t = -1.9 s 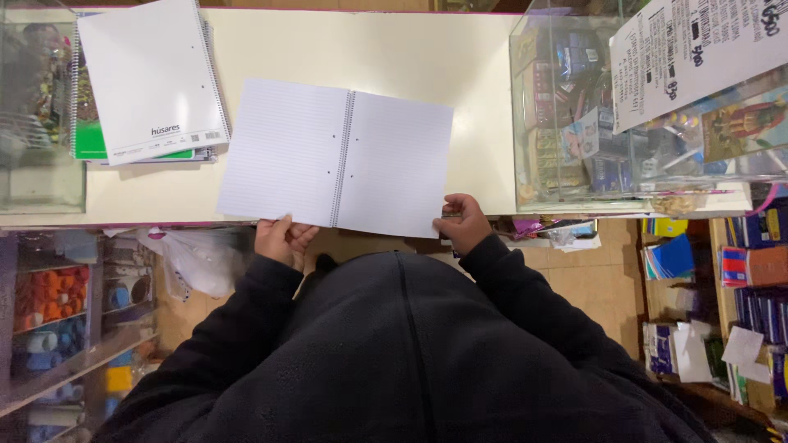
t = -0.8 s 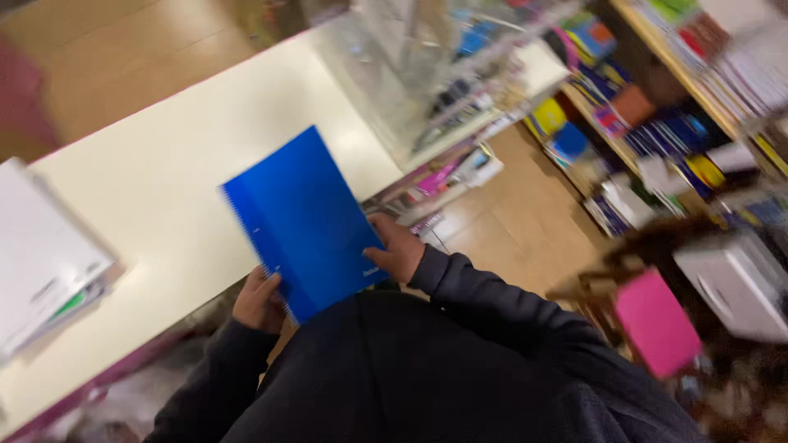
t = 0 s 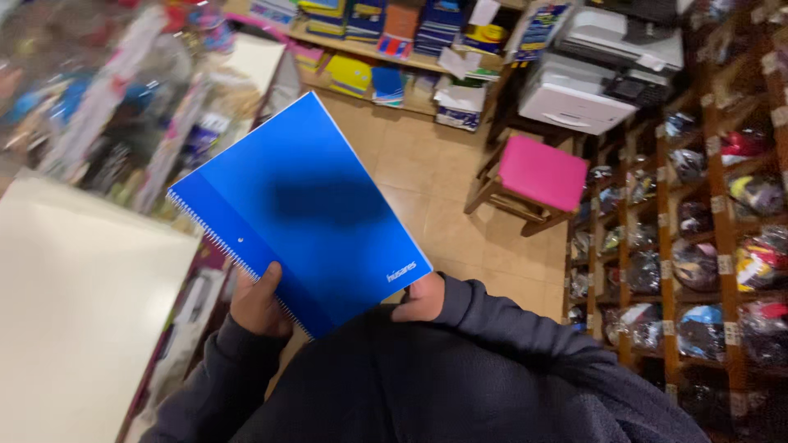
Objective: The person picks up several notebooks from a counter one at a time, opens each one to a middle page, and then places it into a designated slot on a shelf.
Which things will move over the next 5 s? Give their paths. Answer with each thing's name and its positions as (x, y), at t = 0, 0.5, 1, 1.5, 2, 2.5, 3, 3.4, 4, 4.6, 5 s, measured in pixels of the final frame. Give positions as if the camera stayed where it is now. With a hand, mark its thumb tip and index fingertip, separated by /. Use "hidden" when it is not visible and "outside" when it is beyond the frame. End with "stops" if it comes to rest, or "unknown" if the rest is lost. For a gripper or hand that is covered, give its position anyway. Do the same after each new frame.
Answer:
blue spiral notebook: (302, 212) (446, 119) (428, 22) outside outside outside outside outside outside hidden hidden
left hand: (281, 256)/(265, 229) (413, 177)/(405, 157) (400, 109)/(399, 103) (344, 56)/(349, 58) (329, 20)/(333, 25) (330, 8)/(333, 13) (330, 19)/(331, 25) (350, 35)/(351, 43) (354, 134)/(350, 130) (371, 328)/(361, 326) (292, 389)/(284, 387)
right hand: (400, 313)/(381, 254) (456, 193)/(445, 186) (437, 88)/(428, 99) (431, 6)/(423, 22) outside outside outside outside (345, 64)/(346, 66) (328, 270)/(324, 274) (236, 335)/(234, 338)

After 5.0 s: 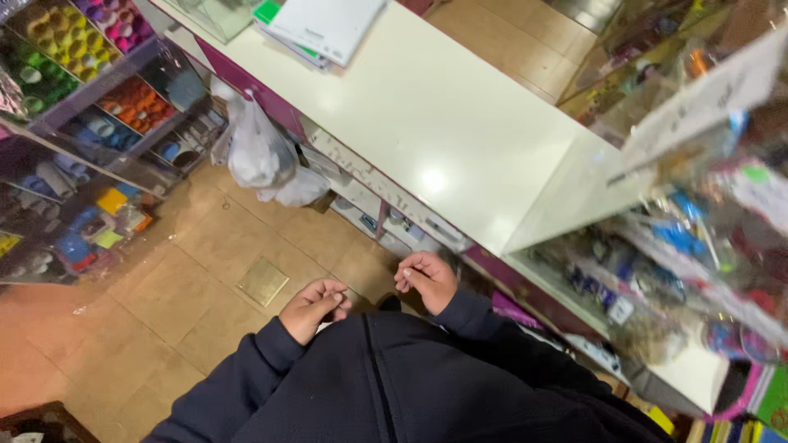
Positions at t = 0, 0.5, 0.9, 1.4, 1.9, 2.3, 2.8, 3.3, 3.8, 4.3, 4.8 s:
red spiral notebook with white back: (329, 22) (329, 22) (336, 32) (378, 47) (427, 157) (425, 156) (427, 156) (427, 146) (385, 130) (387, 142) (408, 181)
left hand: (338, 298)/(343, 288) (360, 177)/(359, 159) (339, 75)/(347, 38) outside/(362, 4) (367, 137)/(370, 141) (378, 181)/(391, 166) (380, 181)/(391, 173) (374, 165)/(393, 156) (319, 128)/(317, 119) (334, 132)/(330, 132) (347, 150)/(368, 131)
right hand: (406, 271)/(403, 267) (422, 190)/(421, 190) (405, 175)/(405, 173) (398, 192)/(405, 188) (427, 200)/(452, 197) (428, 198)/(451, 191) (438, 192)/(454, 186) (444, 185)/(456, 175) (416, 192)/(428, 184) (413, 206)/(442, 202) (408, 190)/(410, 191)

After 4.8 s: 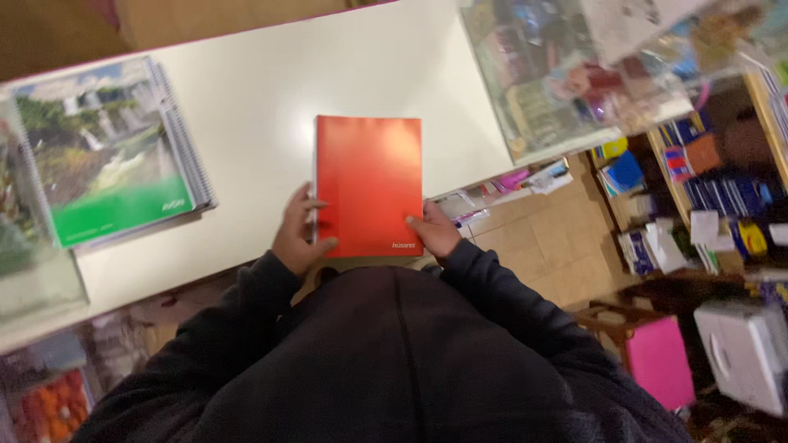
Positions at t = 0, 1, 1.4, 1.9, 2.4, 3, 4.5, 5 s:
red spiral notebook with white back: (368, 186) outside outside outside outside outside outside hidden
left hand: (337, 241)/(321, 203) (621, 290)/(627, 261) (719, 312)/(735, 275) (782, 172)/(784, 157) (756, 170)/(738, 164) (764, 148)/(753, 144) (651, 232)/(644, 222) (531, 363)/(522, 354)
right hand: (413, 206)/(403, 200) (674, 346)/(689, 325) (762, 299)/(779, 282) (776, 246)/(762, 243) outside outside (710, 221)/(697, 212) (609, 312)/(595, 310)

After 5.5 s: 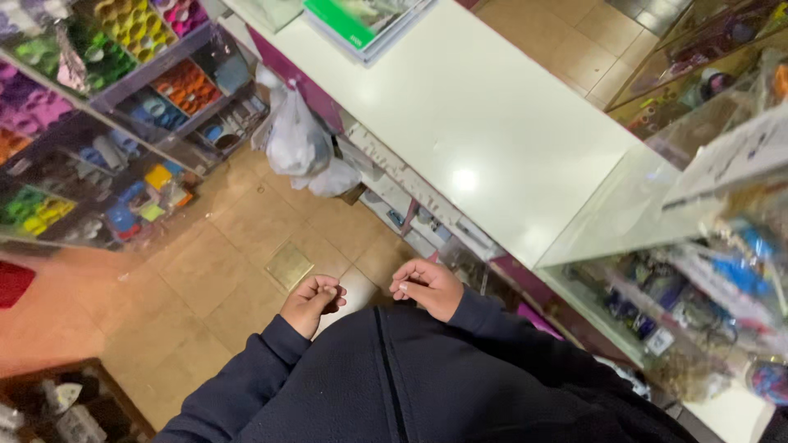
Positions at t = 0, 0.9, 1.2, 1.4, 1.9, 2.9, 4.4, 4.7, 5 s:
green waterfall notebook: (366, 12) (366, 12) (370, 15) (373, 16) (376, 22) (408, 81) (376, 91) (386, 78) (385, 71)
green waterfall notebook: hidden hidden hidden hidden hidden hidden hidden (529, 117) (487, 128)
orange sunset notebook with gray back: hidden hidden hidden hidden hidden hidden (522, 163) (560, 242) (501, 245)
pink spiral notebook: hidden hidden hidden hidden hidden hidden (407, 120) (417, 105) (413, 104)
left hand: (335, 292)/(336, 283) (362, 74)/(372, 42) (352, 64)/(372, 33) (354, 60)/(371, 31) (326, 51)/(332, 13) (366, 66)/(362, 63) (339, 78)/(334, 80) (351, 70)/(342, 64) (349, 54)/(346, 39)
right hand: (403, 286)/(397, 278) (414, 163)/(415, 157) (401, 159)/(403, 151) (401, 116)/(408, 108) (397, 40)/(408, 48) (427, 94)/(429, 103) (533, 138)/(542, 139) (484, 129)/(493, 119) (429, 139)/(441, 138)

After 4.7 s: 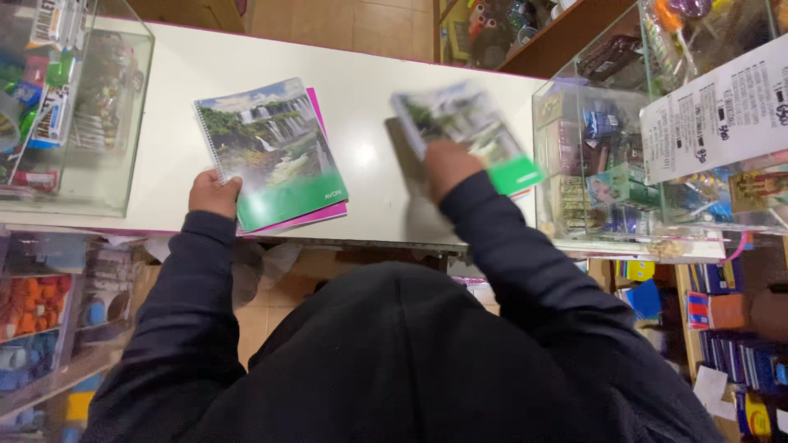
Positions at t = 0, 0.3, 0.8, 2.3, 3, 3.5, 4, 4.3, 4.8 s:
green waterfall notebook: (271, 155) (262, 147) (240, 150) stops
green waterfall notebook: (470, 138) (430, 162) (423, 168) (425, 175) (444, 242) (597, 405) outside outside outside
orange sunset notebook with gray back: (522, 193) (476, 222) hidden (401, 161) stops
pink spiral notebook: (323, 160) (315, 160) (288, 192) stops
left hand: (238, 181)/(219, 178) (217, 163)/(199, 148) (390, 226)/(393, 196) (369, 209)/(365, 199) (391, 280)/(397, 267) (530, 387)/(539, 366) (643, 424)/(655, 409) (716, 401)/(729, 382) (749, 357)/(751, 346)
right hand: (437, 171)/(437, 155) (386, 206)/(393, 195) (460, 230)/(471, 212) (470, 222)/(463, 218) (448, 327)/(463, 301) outside outside outside (765, 396)/(750, 387)

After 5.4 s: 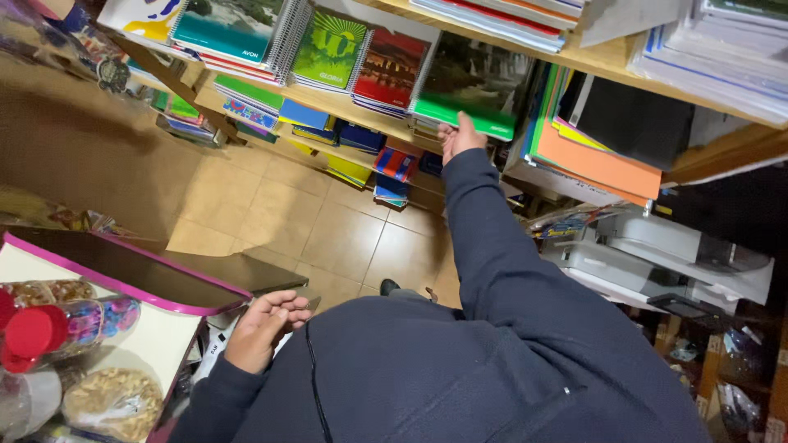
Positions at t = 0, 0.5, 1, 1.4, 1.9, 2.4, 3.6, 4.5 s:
left hand: (285, 309)/(295, 295) (294, 285)/(303, 274) (294, 326)/(299, 312) outside outside outside outside outside
right hand: (462, 116)/(459, 123) (470, 105)/(472, 104) (420, 139)/(421, 155) (280, 369)/(269, 359) outside outside outside outside

